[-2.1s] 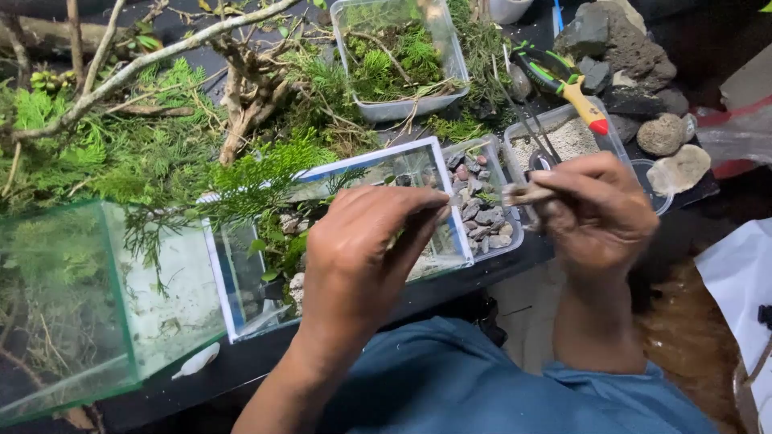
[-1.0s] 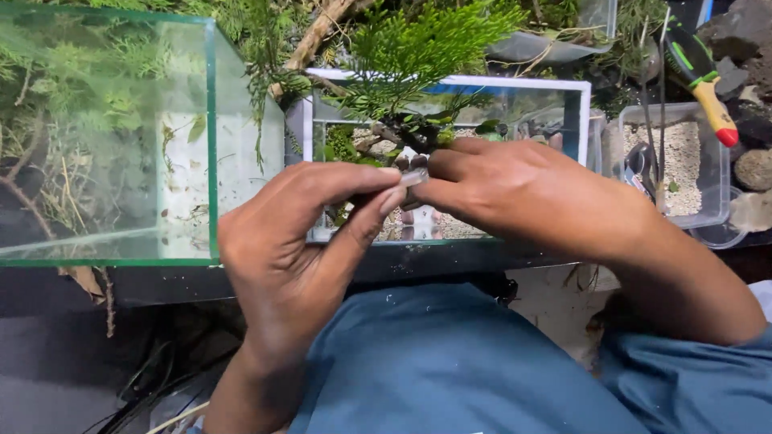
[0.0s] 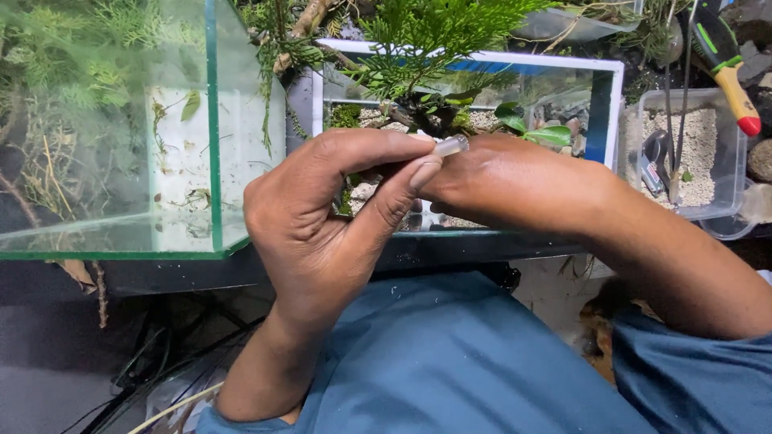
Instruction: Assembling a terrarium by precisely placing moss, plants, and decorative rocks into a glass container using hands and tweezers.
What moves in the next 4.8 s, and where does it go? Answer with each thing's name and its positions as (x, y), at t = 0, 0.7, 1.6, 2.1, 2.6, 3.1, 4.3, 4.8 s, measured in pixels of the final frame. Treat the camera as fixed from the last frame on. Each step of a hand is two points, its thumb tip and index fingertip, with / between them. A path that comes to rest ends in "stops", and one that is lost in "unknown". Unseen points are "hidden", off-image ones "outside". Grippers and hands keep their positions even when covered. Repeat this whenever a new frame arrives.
left hand: (430, 159)/(418, 146) (430, 156)/(420, 143) (434, 152)/(421, 140) (433, 154)/(424, 137) (434, 152)/(423, 139) (435, 152)/(425, 139) (434, 150)/(429, 137) (434, 148)/(427, 132)
right hand: (428, 199)/(390, 183) (437, 191)/(437, 190) (414, 174)/(428, 186) (416, 174)/(449, 186) (421, 173)/(451, 188) (418, 171)/(444, 185) (432, 183)/(446, 186) (474, 180)/(451, 170)

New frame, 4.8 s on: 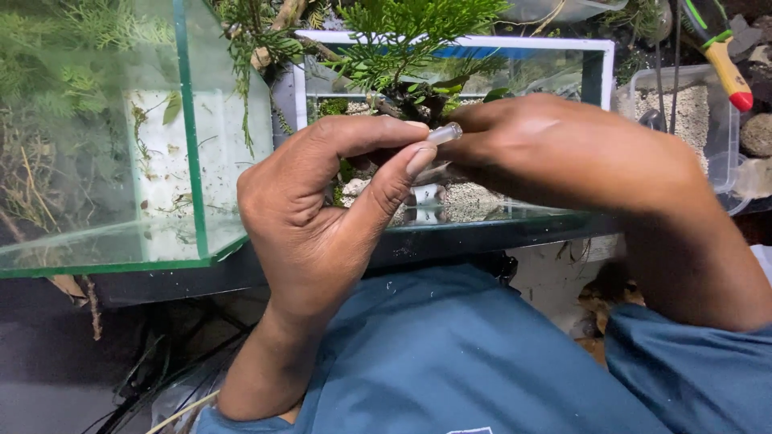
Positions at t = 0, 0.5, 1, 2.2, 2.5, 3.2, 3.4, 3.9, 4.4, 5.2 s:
short translucent glue stick: (443, 134) (527, 148) (568, 153) (508, 151) (502, 170) (516, 171) (519, 169) hidden hidden (656, 115)
lighter with printed label: (645, 158) (645, 158) (645, 158) (645, 158) (645, 158) (645, 158) (645, 158) (649, 159) (703, 115) (712, 139)
left hand: (422, 145)/(413, 129) (509, 162)/(503, 140) (544, 172)/(551, 155) (489, 167)/(515, 169) (471, 181)/(511, 185) (484, 185)/(506, 174) (491, 184)/(507, 170) (484, 184)/(506, 164) (514, 184)/(531, 164) (634, 144)/(654, 119)
right hand: (466, 174)/(443, 164) (585, 156)/(596, 137) (636, 157)/(653, 145) (629, 122)/(638, 110) (639, 121)/(641, 108) (678, 126)/(682, 112) (646, 149)/(656, 132) (636, 164)/(640, 134) (726, 116)/(705, 102) (733, 157)/(637, 133)

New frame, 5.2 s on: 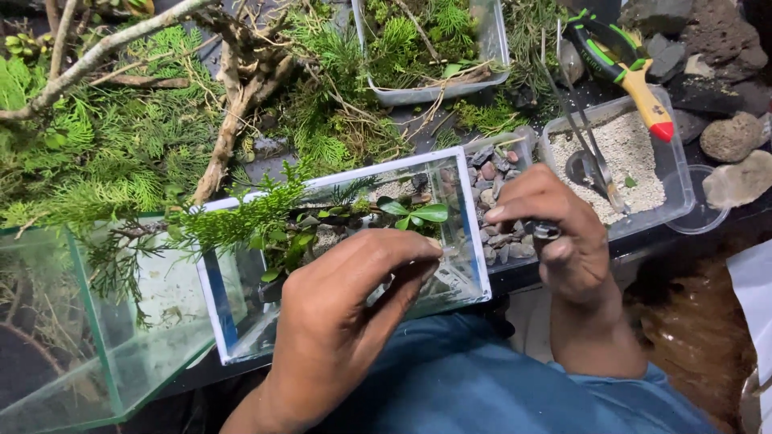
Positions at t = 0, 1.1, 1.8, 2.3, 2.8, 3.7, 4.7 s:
short translucent glue stick: (442, 247) (493, 247) (507, 229) (515, 235) (520, 236) stops
lighter with printed label: (545, 229) (547, 227) (534, 220) (529, 223) stops
left hand: (430, 274)/(436, 254) (474, 269)/(480, 258) (486, 251)/(491, 236) (492, 255)/(500, 242) (499, 259)/(500, 240) (497, 260)/(506, 247) (504, 259)/(505, 242)
right hand: (556, 251)/(496, 219) (547, 218)/(511, 243) (540, 207)/(499, 230) (529, 202)/(489, 233) stops

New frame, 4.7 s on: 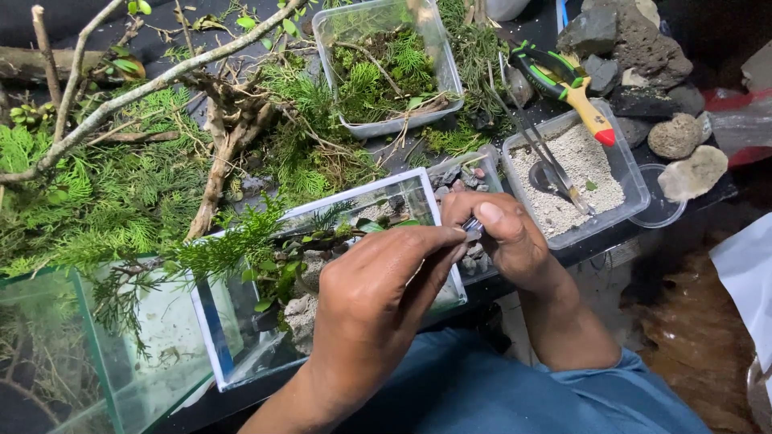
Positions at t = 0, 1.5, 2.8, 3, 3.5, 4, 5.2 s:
lighter with printed label: (472, 225) (508, 202) (503, 195) stops
left hand: (458, 256)/(457, 240) (369, 286)/(359, 295) (361, 287)/(356, 219) (362, 284)/(357, 216) (361, 286)/(355, 222) (330, 304)/(346, 305) (355, 282)/(345, 277)
right hand: (480, 208)/(456, 240) (505, 202)/(504, 194) (381, 297)/(372, 278) (383, 289)/(372, 272) (377, 284)/(368, 264) (424, 277)/(419, 278) (405, 257)/(395, 271)

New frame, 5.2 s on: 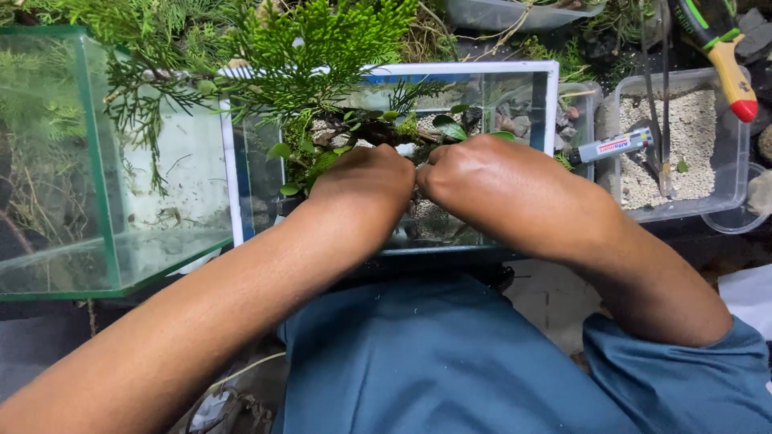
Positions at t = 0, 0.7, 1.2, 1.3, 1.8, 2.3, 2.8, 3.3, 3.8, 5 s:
left hand: (400, 199)/(386, 192) (378, 184)/(381, 191) (380, 172)/(380, 184) (379, 171)/(381, 186) (381, 183)/(381, 193) stops
right hand: (473, 185)/(456, 198) (455, 175)/(453, 187) (443, 170)/(432, 180) (444, 171)/(439, 183) (445, 172)/(440, 185) (444, 172)/(431, 183) (429, 171)/(414, 174) (427, 171)/(412, 170) (429, 167)/(415, 172) (428, 170)/(420, 176)

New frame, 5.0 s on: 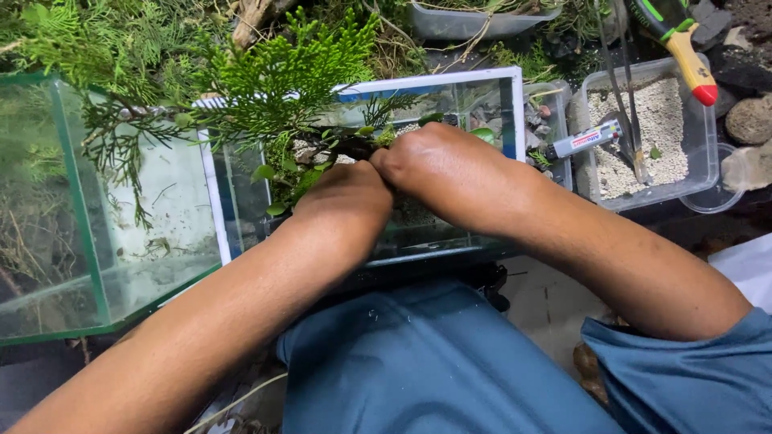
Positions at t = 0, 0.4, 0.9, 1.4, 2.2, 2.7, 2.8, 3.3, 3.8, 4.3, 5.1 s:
short translucent glue stick: hidden hidden hidden hidden (510, 215) (494, 211) (490, 213) (484, 214) (482, 212) hidden hidden
left hand: (364, 193)/(367, 198) (364, 176)/(368, 196) (365, 193)/(365, 196) (341, 216)/(361, 205) (349, 216)/(355, 204) (367, 194)/(354, 203) (357, 197)/(355, 202) (374, 195)/(359, 203) (371, 222)/(360, 210) (396, 221)/(367, 210) (357, 192)/(364, 199)
right hand: (409, 180)/(401, 187) (397, 178)/(405, 186) (434, 181)/(425, 191) (494, 216)/(478, 190) (528, 206)/(517, 195) (513, 204)/(497, 194) (507, 205)/(495, 198) (507, 206)/(490, 199) (498, 204)/(485, 198) (458, 207)/(451, 198) (448, 196)/(464, 211)

